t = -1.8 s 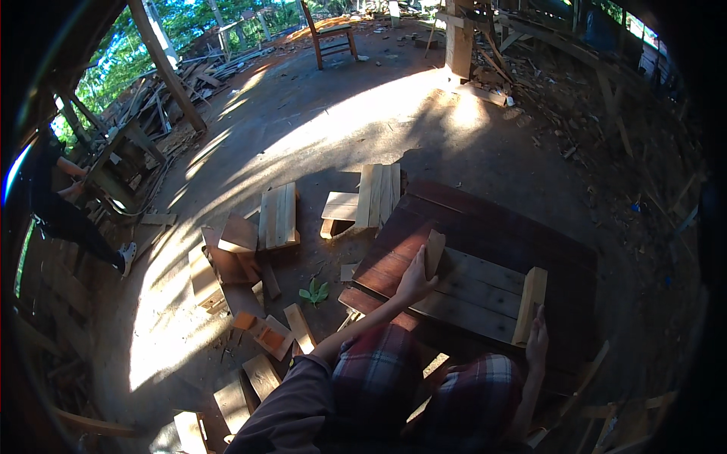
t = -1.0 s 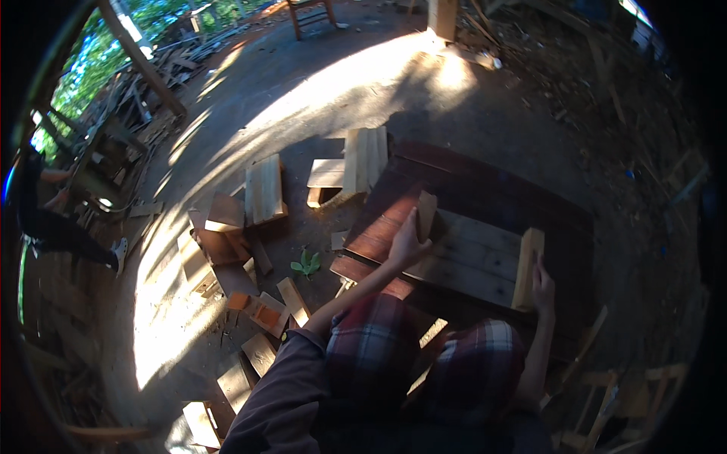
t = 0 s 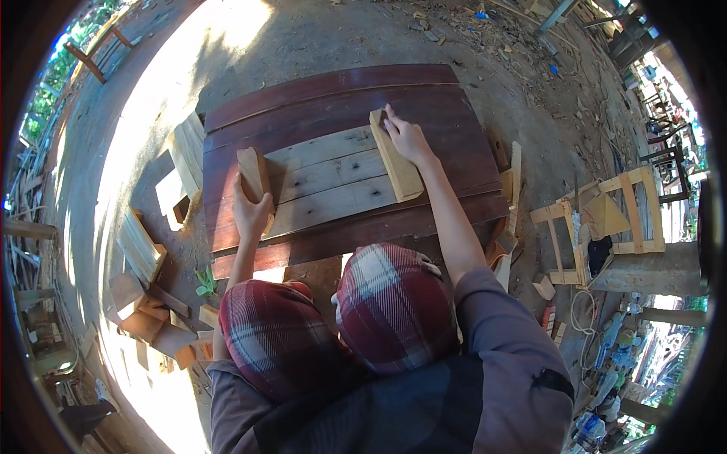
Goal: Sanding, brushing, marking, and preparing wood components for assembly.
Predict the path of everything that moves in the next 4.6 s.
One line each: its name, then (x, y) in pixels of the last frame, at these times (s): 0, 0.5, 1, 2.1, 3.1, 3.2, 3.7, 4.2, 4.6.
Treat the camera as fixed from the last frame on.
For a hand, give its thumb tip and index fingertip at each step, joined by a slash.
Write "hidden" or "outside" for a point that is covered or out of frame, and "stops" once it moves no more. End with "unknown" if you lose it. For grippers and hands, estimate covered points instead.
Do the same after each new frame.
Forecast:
folded brown sandpaper: (384, 117) (410, 161) (417, 153) (376, 132) (391, 164) (368, 131) (390, 174) (368, 123) (396, 176)
right hand: (385, 125)/(386, 111) (410, 160)/(421, 143) (412, 153)/(425, 141) (378, 139)/(386, 120) (385, 167)/(397, 149) (366, 136)/(379, 118) (392, 179)/(403, 160) (366, 129)/(379, 113) (398, 180)/(404, 160)

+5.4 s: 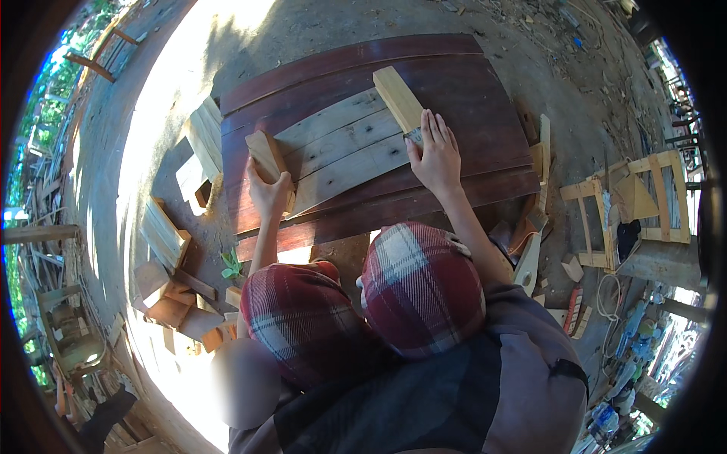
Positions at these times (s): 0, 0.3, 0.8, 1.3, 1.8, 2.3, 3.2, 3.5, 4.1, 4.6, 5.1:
folded brown sandpaper: (416, 137) (421, 135) (409, 121) (407, 123) (400, 128) (405, 115) (399, 106) (415, 130) (403, 109) (406, 106) (412, 116)
right hand: (411, 139)/(429, 112) (416, 133)/(430, 107) (409, 107)/(423, 87) (394, 144)/(409, 120) (390, 142)/(404, 119) (398, 125)/(420, 108) (395, 115)/(415, 102) (407, 139)/(432, 123) (391, 119)/(417, 101) (398, 114)/(422, 94) (405, 127)/(429, 111)

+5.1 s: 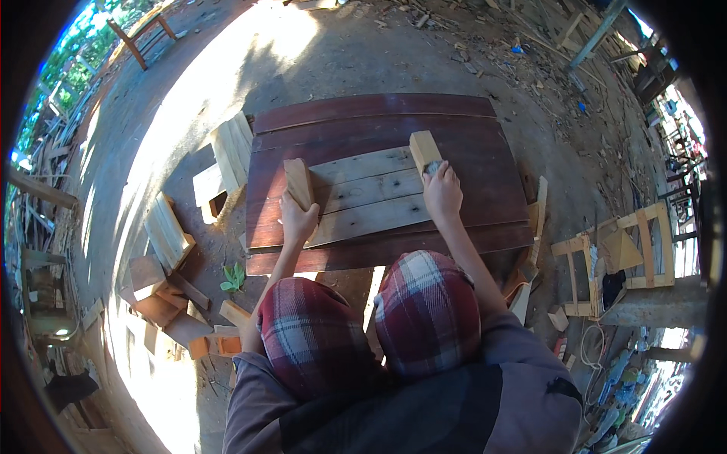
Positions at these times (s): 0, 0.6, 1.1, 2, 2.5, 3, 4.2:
small wooden stool with two block legs: (363, 193) (376, 194) (364, 191) (368, 192) (372, 191) stops
folded brown sandpaper: (433, 168) (424, 129) (427, 163) (428, 153) (437, 167) (450, 184) (446, 183)
left hand: (312, 206)/(290, 190) (321, 203)/(301, 182) (312, 209)/(289, 190) (316, 206)/(297, 196) (322, 200)/(296, 189) (326, 199)/(300, 187) (334, 231)/(299, 212)
right hand: (426, 177)/(447, 165) (422, 136)/(439, 129) (418, 171)/(440, 158) (420, 160)/(437, 156) (429, 173)/(445, 169) (444, 187)/(467, 182) (441, 187)/(458, 187)

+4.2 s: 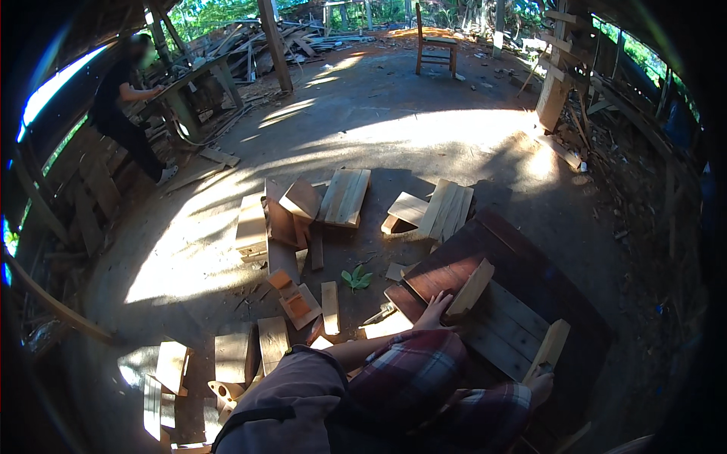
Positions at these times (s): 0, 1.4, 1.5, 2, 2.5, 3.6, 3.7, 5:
folded brown sandpaper: (544, 369) (476, 291) (485, 275) (465, 304) (485, 274) (470, 276) stops
right hand: (539, 368)/(547, 378) (474, 294)/(474, 285) (485, 282)/(485, 273) (466, 310)/(467, 299) (483, 284)/(479, 274) (469, 278)/(467, 275) (479, 267)/(477, 265) (478, 272)/(477, 270)

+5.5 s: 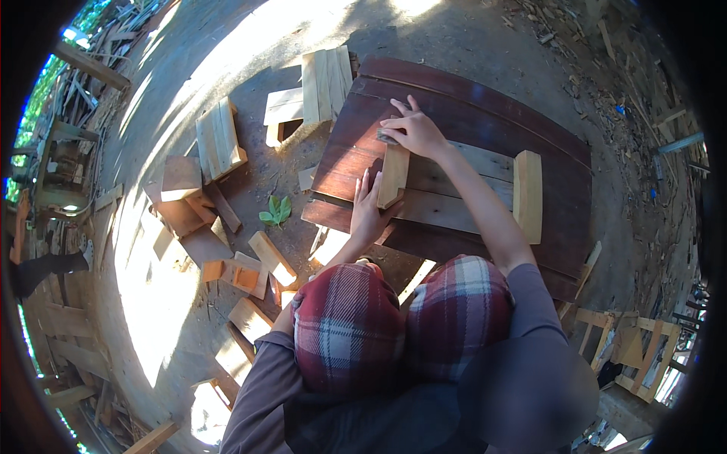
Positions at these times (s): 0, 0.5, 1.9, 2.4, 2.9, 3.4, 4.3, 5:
small wooden stool with two block legs: (460, 187) (457, 184) (458, 185) (454, 186) (459, 185) (485, 148) (460, 166) (465, 177)
folded brown sandpaper: (387, 136) (374, 173) (467, 141) (552, 168) (533, 177) (562, 177) hidden hidden
left hand: (400, 206)/(386, 177) (395, 209)/(377, 179) (396, 206)/(374, 172) (416, 146)/(385, 124) (414, 129)/(396, 127) (435, 110)/(405, 80) (391, 176)/(341, 139) (414, 129)/(396, 116)
right hand: (385, 136)/(383, 135) (379, 171)/(375, 169) (475, 132)/(467, 119) (557, 162)/(556, 163) (537, 168)/(534, 180) (549, 166)/(557, 176) (567, 207)/(559, 192) (547, 208)/(533, 202)

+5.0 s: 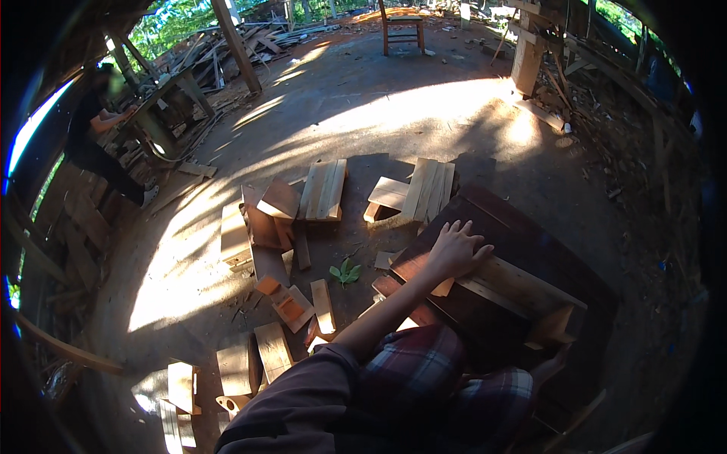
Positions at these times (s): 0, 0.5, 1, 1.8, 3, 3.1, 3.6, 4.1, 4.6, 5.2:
small wooden stool with two block legs: (513, 297) (516, 303) (517, 304) (508, 296) (510, 294) (511, 294) (511, 295) (514, 296) (524, 300) (565, 269)
folded brown sandpaper: hidden hidden hidden hidden (566, 329) (544, 346) (538, 348) (543, 350) (544, 346) (559, 356)
left hand: (492, 250)/(482, 237) (487, 258)/(478, 255) (486, 257)/(477, 255) (471, 252)/(461, 247) (470, 245)/(459, 244) (471, 245)/(462, 243) (472, 245)/(459, 242) (476, 250)/(464, 242) (560, 336)/(582, 296) (550, 249)/(567, 207)
right hand: (569, 345)/(560, 339) (576, 358)/(570, 345) (584, 316)/(578, 306) (552, 343)/(545, 338) (564, 344)/(547, 338) (557, 345)/(542, 341) (557, 343)/(541, 340) (561, 341)/(543, 347) (552, 347)/(534, 360) (574, 360)/(555, 364)

